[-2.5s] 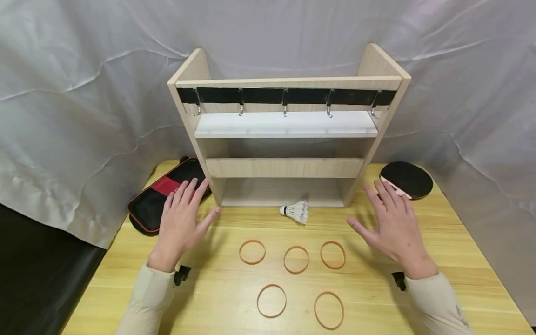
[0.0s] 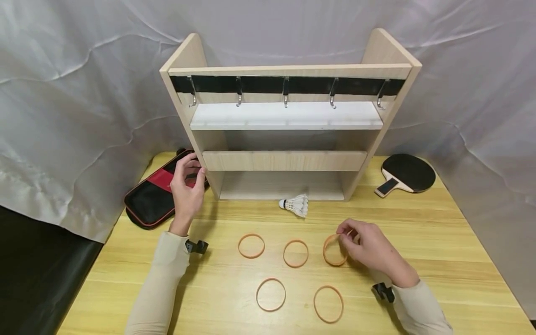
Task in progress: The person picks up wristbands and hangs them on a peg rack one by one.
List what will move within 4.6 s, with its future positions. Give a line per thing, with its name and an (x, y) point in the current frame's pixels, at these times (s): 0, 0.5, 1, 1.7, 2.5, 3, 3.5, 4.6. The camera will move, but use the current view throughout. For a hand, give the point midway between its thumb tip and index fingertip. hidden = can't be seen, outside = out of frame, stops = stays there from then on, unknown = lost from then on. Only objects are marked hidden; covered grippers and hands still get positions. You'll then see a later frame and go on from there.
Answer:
orange wristband: (336, 250) (338, 221) (355, 190) (381, 142) (389, 117) (382, 118) (376, 120) (376, 120)
right hand: (341, 236) (350, 215) (371, 184) (405, 134) (416, 103) (406, 109) (396, 134) (330, 200)

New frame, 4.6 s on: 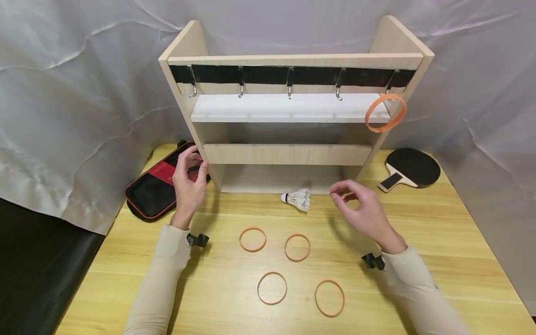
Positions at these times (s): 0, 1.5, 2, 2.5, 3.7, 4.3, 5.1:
orange wristband: (297, 248) (297, 248) (300, 250) (301, 253) (322, 175) (338, 123) (340, 111)
right hand: (333, 194) (308, 242) (308, 241) (308, 241) (342, 172) (362, 120) (363, 114)

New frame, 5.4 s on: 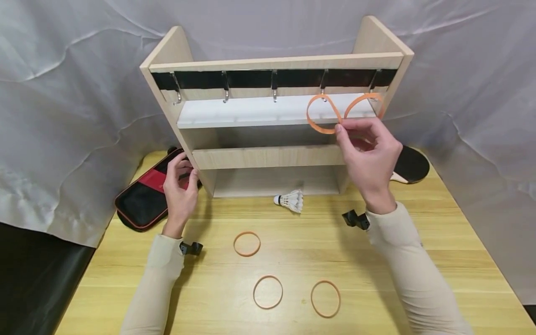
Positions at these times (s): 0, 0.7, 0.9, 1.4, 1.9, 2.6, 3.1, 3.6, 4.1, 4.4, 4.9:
orange wristband: (326, 299) (326, 299) (326, 299) (326, 299) (326, 299) (326, 299) (326, 299) (326, 299) (325, 298) (322, 288) (304, 265)
right hand: (343, 125) (335, 138) (336, 143) (331, 165) (311, 182) (301, 230) (301, 256) (310, 277) (319, 284) (318, 274) (311, 253)

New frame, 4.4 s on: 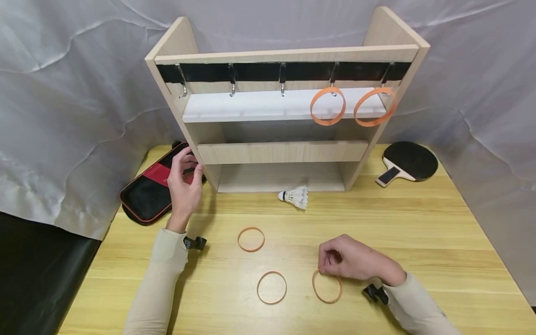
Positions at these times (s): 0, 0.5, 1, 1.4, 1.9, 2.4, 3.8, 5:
orange wristband: (327, 286) (309, 262) (296, 229) (292, 211) (292, 190) (286, 171) (289, 101) (283, 107)
right hand: (322, 271) (316, 250) (312, 227) (311, 215) (312, 197) (307, 180) (308, 120) (298, 152)

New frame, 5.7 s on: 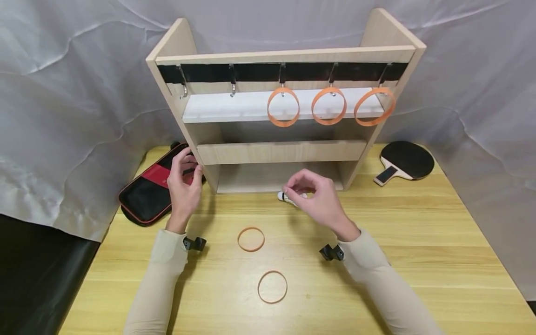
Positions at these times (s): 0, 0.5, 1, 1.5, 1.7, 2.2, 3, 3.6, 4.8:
orange wristband: (272, 287) (272, 287) (272, 287) (272, 287) (272, 287) (272, 287) (272, 284) (266, 266) (261, 208)
right hand: (287, 190) (282, 209) (278, 231) (273, 257) (272, 262) (274, 273) (271, 269) (272, 257) (275, 212)

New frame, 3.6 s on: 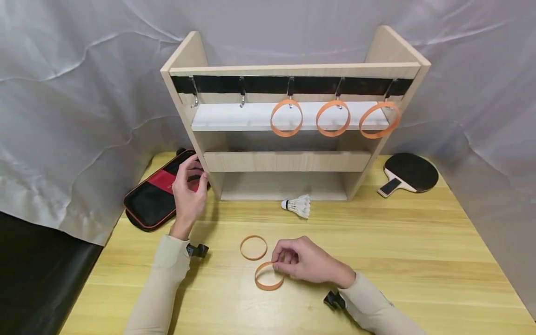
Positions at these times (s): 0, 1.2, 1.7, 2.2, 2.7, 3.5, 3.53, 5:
orange wristband: (269, 275) (265, 216) (257, 190) (250, 168) (245, 147) (244, 123) (244, 122) (246, 117)
right hand: (275, 267) (279, 221) (272, 199) (266, 179) (263, 160) (260, 138) (259, 138) (266, 161)

